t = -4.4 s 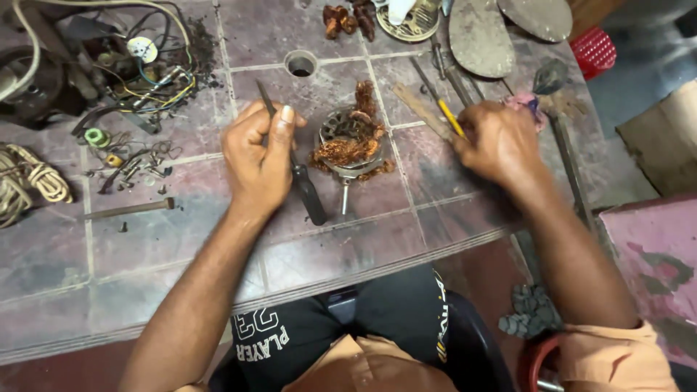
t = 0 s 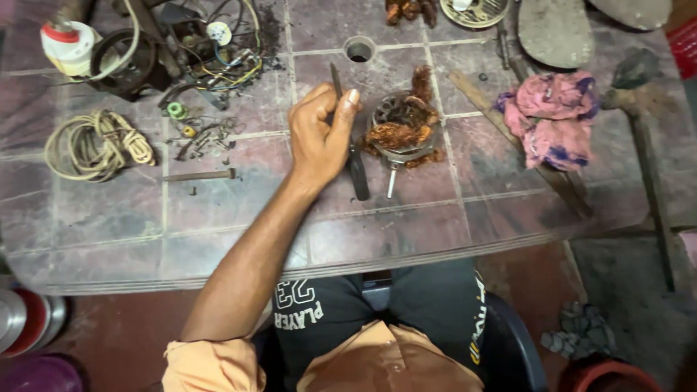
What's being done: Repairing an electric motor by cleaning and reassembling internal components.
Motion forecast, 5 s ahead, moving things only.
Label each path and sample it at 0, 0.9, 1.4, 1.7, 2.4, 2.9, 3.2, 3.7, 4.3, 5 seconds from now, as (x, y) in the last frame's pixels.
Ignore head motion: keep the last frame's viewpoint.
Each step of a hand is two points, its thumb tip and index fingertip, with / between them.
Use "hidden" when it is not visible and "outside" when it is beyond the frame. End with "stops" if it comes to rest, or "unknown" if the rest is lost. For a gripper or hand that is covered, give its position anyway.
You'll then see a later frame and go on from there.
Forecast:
black-handled flat screwdriver: (350, 139) (375, 159) (476, 91) (429, 52) (422, 65) (418, 78) (413, 97) (432, 89) (423, 88) (408, 94)
electric motor with copper windings: (403, 128) (403, 128) (403, 118) (394, 115) (381, 107) (382, 115) (367, 114) (368, 102) (375, 108) (375, 105)
left hand: (353, 95)/(352, 110) (381, 134)/(385, 139) (422, 158)/(388, 98) (397, 145)/(377, 114) (395, 139)/(371, 91) (390, 138)/(386, 96) (369, 147)/(381, 100) (355, 136)/(368, 112) (361, 161)/(368, 107) (373, 121)/(347, 56)

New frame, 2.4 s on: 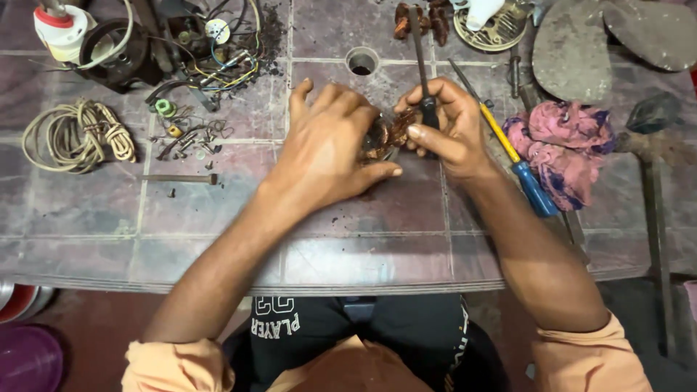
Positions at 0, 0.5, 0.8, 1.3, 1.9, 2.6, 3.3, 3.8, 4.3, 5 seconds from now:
black-handled flat screwdriver: (427, 96) (422, 109) (414, 128) (435, 121) (428, 114) (410, 122) (416, 123) (428, 116) (431, 105) (433, 107)
electric motor with copper windings: (379, 136) (380, 144) (363, 142) (366, 130) (372, 136) (374, 132) (371, 132) (370, 130) (371, 120) (375, 125)
left hand: (390, 172)/(370, 118) (385, 169)/(385, 125) (362, 177)/(379, 131) (349, 163)/(364, 141) (352, 189)/(365, 135) (368, 152)/(346, 83) (346, 182)/(329, 76) (356, 147)/(351, 115) (346, 115)/(344, 113) (356, 127)/(346, 109)
right hand: (412, 129)/(414, 102) (403, 133)/(410, 113) (389, 152)/(402, 140) (406, 125)/(405, 112) (415, 126)/(415, 91) (381, 137)/(390, 93) (393, 165)/(393, 99) (405, 135)/(404, 101) (410, 104)/(403, 90) (412, 114)/(403, 97)

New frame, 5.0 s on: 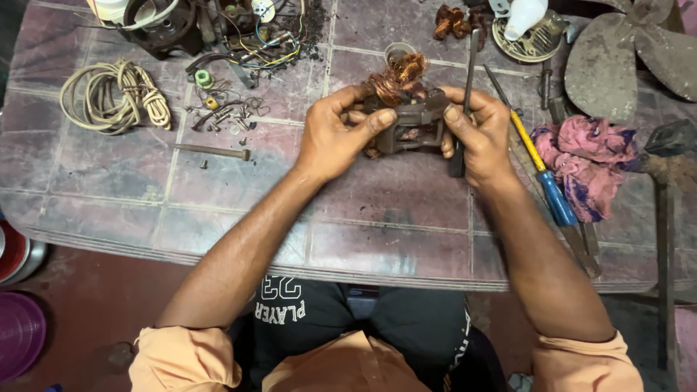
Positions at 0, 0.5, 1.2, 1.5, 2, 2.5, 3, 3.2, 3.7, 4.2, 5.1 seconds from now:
black-handled flat screwdriver: (466, 107) (441, 119) (441, 118) (440, 119) (473, 113) stops
electric motor with copper windings: (407, 118) (403, 115) (408, 119) (391, 110) (394, 114) (390, 112) (397, 118) (404, 116) (396, 113) (389, 84) (394, 119)
left hand: (390, 117)/(380, 99) (409, 150)/(376, 85) (406, 158)/(387, 85) (391, 144)/(362, 63) (395, 158)/(367, 63) (398, 160)/(366, 71) (382, 164)/(394, 103) (393, 151)/(388, 114) (402, 90)/(389, 66) (371, 56)/(358, 57) (393, 87)/(363, 115)
right hand: (446, 111)/(437, 94) (427, 138)/(423, 98) (404, 164)/(423, 89) (415, 150)/(424, 91) (481, 126)/(470, 100) (446, 120)/(446, 68) (416, 155)/(418, 97) (395, 156)/(418, 79) (414, 126)/(430, 86) (385, 141)/(436, 60) (407, 134)/(416, 95)

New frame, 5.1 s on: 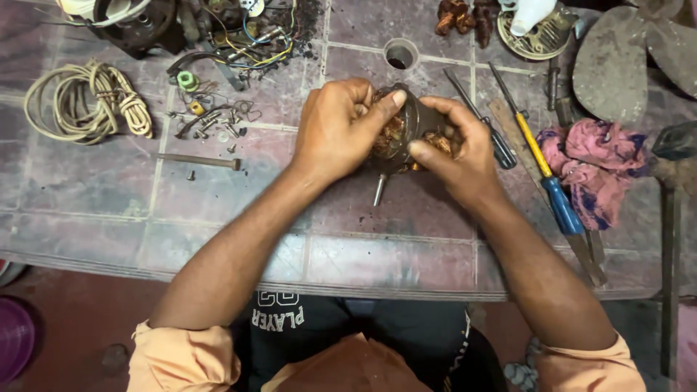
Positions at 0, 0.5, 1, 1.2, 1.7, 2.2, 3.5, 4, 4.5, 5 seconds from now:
electric motor with copper windings: (401, 131) (389, 125) (399, 129) (406, 132) (437, 112) (431, 124) (428, 130) (414, 146) (411, 140) (381, 79)
left hand: (401, 98)/(368, 127) (375, 82)/(379, 88) (376, 80)/(382, 85) (386, 92)/(396, 87) (409, 173)/(418, 80) (398, 202)/(427, 84) (421, 171)/(417, 79) (411, 201)/(427, 97) (415, 188)/(415, 98) (374, 92)/(366, 60)
right hand: (414, 146)/(423, 104) (421, 143)/(419, 105) (427, 153)/(424, 144) (426, 154)/(417, 132) (472, 134)/(476, 97) (472, 132)/(466, 103) (467, 131)/(464, 96) (456, 139)/(447, 105) (473, 119)/(478, 90) (508, 175)/(531, 149)

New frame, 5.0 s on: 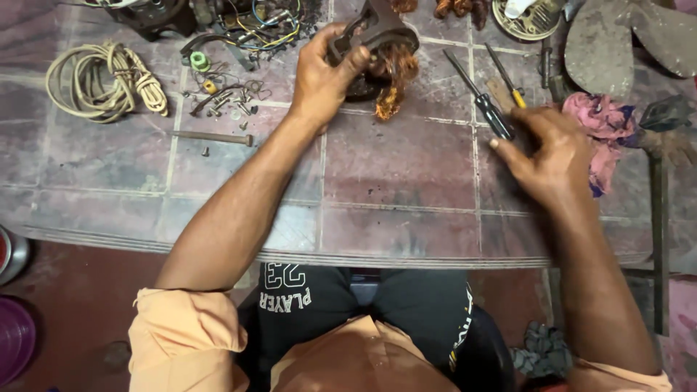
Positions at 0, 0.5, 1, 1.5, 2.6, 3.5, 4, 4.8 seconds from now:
black-handled flat screwdriver: (480, 97) (495, 117) (476, 128) (523, 208) (485, 176) (466, 161) (459, 146) (489, 83)
electric motor with copper windings: (374, 49) (371, 52) (379, 72) (411, 103) (426, 110) (401, 107) (445, 193) (428, 119)
left hand: (367, 57)/(359, 34) (372, 59)/(359, 28) (394, 111)/(376, 39) (423, 154)/(413, 63) (439, 151)/(416, 76) (410, 140)/(398, 74) (421, 159)/(429, 120) (391, 116)/(405, 93)
right hand: (494, 140)/(514, 113) (514, 148)/(511, 118) (484, 159)/(498, 137) (540, 213)/(525, 182) (491, 183)/(472, 180) (469, 182)/(472, 153) (448, 195)/(476, 140) (466, 113)/(494, 86)

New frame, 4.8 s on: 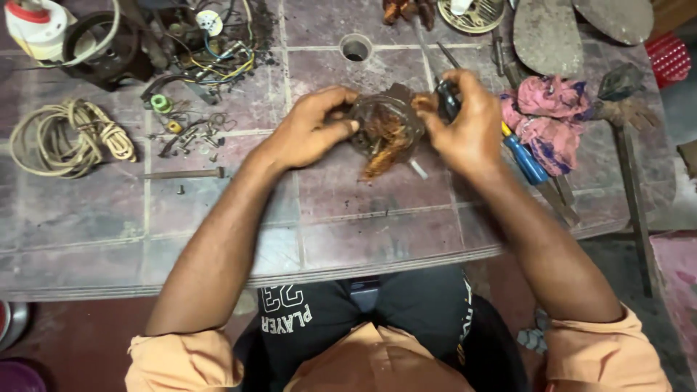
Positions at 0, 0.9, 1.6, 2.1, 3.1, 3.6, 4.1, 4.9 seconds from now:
black-handled flat screwdriver: (439, 82) (440, 83) (426, 85) (436, 165) (432, 168) (439, 162) (438, 173) (436, 178)
electric motor with copper windings: (388, 125) (390, 106) (376, 105) (375, 105) (377, 102) (378, 109) (396, 100) (403, 115)
left hand: (351, 128)/(361, 104) (363, 129)/(365, 120) (393, 151)/(364, 61) (394, 135)/(358, 73) (396, 139)/(368, 71) (392, 147)/(376, 78) (412, 139)/(396, 68) (406, 87)/(412, 73)
right hand: (423, 113)/(444, 84) (420, 109)/(434, 100) (402, 126)/(420, 106) (445, 180)/(440, 156) (433, 182)/(430, 160) (443, 181)/(440, 151) (443, 188)/(433, 168) (437, 200)/(443, 171)

